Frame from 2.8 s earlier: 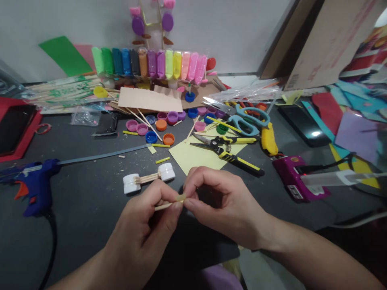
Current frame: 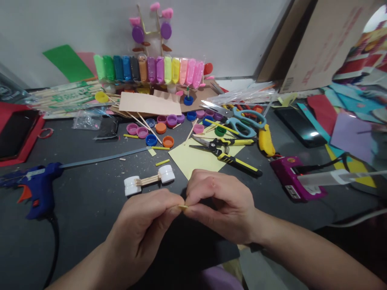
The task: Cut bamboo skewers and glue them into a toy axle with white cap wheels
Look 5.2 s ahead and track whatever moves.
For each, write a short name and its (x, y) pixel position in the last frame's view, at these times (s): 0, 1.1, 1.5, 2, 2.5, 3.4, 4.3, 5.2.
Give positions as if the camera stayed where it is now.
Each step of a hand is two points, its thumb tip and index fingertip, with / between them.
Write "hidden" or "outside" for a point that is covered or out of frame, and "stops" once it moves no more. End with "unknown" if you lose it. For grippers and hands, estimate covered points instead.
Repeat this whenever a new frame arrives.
bamboo stick: (175, 207) (179, 213) (176, 214) (179, 217) (178, 215) (174, 211) (182, 211) (168, 203)
small yellow paper strip: (183, 207) (186, 212) (184, 215) (186, 217) (185, 216) (186, 212) (188, 212) (183, 200)
left hand: (176, 206)/(185, 223) (172, 214)/(185, 218) (176, 211)/(187, 218) (175, 214)/(187, 222) (179, 214)/(185, 225) (176, 211)/(187, 217) (175, 212)/(188, 212) (173, 200)/(181, 206)
right hand: (185, 212)/(189, 215) (188, 215)/(190, 219) (190, 220)/(189, 222) (189, 225)/(192, 224) (186, 223)/(190, 224) (192, 226)/(190, 219) (192, 218)/(193, 221) (182, 202)/(187, 205)

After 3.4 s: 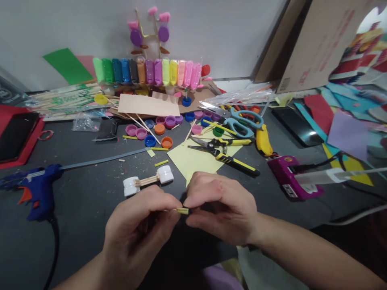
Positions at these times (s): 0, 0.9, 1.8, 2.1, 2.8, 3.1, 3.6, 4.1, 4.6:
bamboo stick: (171, 210) (179, 210) (166, 202) (169, 200) (169, 201) (167, 198) (166, 199) (162, 201) (140, 213)
small yellow paper strip: (183, 210) (185, 210) (180, 199) (185, 197) (183, 199) (181, 200) (180, 200) (177, 203) (159, 217)
left hand: (173, 210)/(184, 216) (173, 211)/(185, 210) (171, 199)/(179, 205) (177, 201)/(180, 203) (178, 200)/(182, 202) (176, 196)/(178, 201) (175, 199)/(174, 203) (176, 203)/(177, 207) (152, 226)/(151, 224)
right hand: (188, 224)/(186, 217) (189, 216)/(189, 219) (179, 201)/(184, 204) (181, 200)/(188, 205) (182, 201)/(191, 211) (179, 202)/(184, 204) (176, 207)/(179, 197) (174, 195)/(183, 205) (138, 154)/(151, 165)

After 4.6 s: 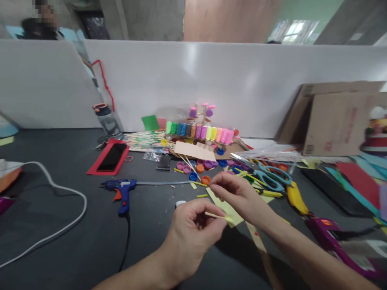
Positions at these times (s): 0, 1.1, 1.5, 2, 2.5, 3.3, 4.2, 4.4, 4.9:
bamboo stick: (218, 217) (175, 202) (160, 197) (164, 189) stops
small yellow paper strip: (229, 220) (185, 200) (171, 194) (171, 187) stops
blue hot glue gun: (123, 191) (134, 141) (236, 157) (230, 189) (218, 193) (227, 202) (223, 197) (224, 198) (233, 195)
right hand: (208, 186)/(211, 194) (131, 159)/(138, 167) (228, 173)/(229, 178) (226, 200)/(228, 203) (214, 204)/(209, 202) (221, 220)/(217, 212) (215, 209)/(209, 203) (214, 208)/(210, 203) (219, 211)/(213, 202)

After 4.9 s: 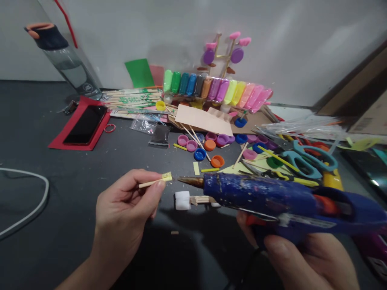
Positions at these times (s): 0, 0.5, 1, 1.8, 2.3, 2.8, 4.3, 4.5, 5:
bamboo stick: (154, 182) (155, 186) (154, 189) (153, 188) (153, 239) (141, 221) (182, 217) stops
small yellow paper strip: (167, 177) (169, 183) (167, 184) (168, 182) (176, 233) (162, 213) (196, 218) (196, 218) (195, 215)
blue hot glue gun: (290, 208) (268, 202) (257, 201) (276, 184) (180, 142) hidden (135, 170) stops
left hand: (161, 180)/(160, 181) (163, 183)/(162, 184) (164, 186)/(165, 186) (161, 185)/(161, 186) (163, 226)/(170, 241) (152, 213)/(154, 226) (190, 215)/(194, 227) (191, 215)/(194, 224) (188, 214)/(189, 222)
right hand: (256, 231)/(247, 215) (248, 226)/(239, 218) (241, 222)/(235, 218) (258, 207)/(248, 203) (172, 156)/(177, 172) unknown

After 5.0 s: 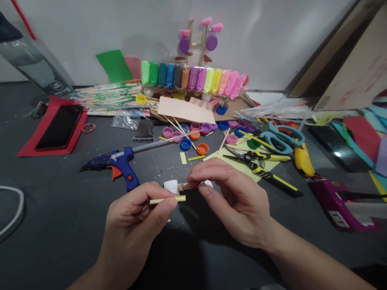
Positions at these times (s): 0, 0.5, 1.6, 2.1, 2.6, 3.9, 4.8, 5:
bamboo stick: (166, 201) (157, 198) (142, 195) (143, 192) (144, 194) (171, 204) stops
small yellow paper strip: (180, 198) (171, 194) (157, 190) (156, 186) (158, 189) (184, 203) stops
short bamboo piece: hidden hidden hidden (239, 147) (230, 147) (184, 199) (183, 200) (185, 203)
left hand: (173, 198)/(175, 205) (162, 194)/(165, 199) (151, 190)/(150, 190) (149, 188)/(143, 186) (151, 190)/(148, 185) (173, 200)/(178, 208) (173, 198)/(177, 213) (174, 200)/(177, 215)
right hand: (203, 186)/(193, 183) (241, 145)/(237, 158) (210, 127)/(210, 135) (245, 142)/(244, 138) (230, 146)/(229, 138) (197, 200)/(191, 207) (199, 207)/(191, 215) (201, 208)/(192, 215)

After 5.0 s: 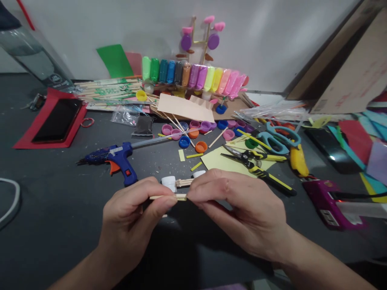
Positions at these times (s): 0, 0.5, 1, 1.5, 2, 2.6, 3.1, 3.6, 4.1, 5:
bamboo stick: (166, 197) (164, 195) (163, 197) (165, 194) (153, 191) (154, 191) (161, 194) (159, 192) (161, 187) (164, 185)
small yellow paper strip: (181, 198) (179, 194) (176, 195) (175, 192) (170, 189) (169, 188) (176, 192) (208, 168) (195, 202) (207, 202)
short bamboo piece: (181, 196) (182, 204) (187, 193) (183, 198) (226, 152) (173, 158) stops
left hand: (171, 193)/(174, 208) (165, 189)/(172, 202) (164, 191)/(170, 209) (158, 188)/(166, 211) (151, 185)/(161, 197) (155, 187)/(161, 192) (161, 191)/(169, 199) (160, 187)/(165, 194) (160, 186)/(161, 184) (163, 186)/(163, 186)
right hand: (197, 200)/(188, 207) (198, 206)/(188, 215) (201, 193)/(194, 202) (195, 198)/(189, 206) (227, 143)/(222, 143) (174, 169)/(174, 164) (174, 196)/(174, 196) (203, 168)/(204, 173) (201, 202)/(198, 206) (222, 195)/(216, 200)

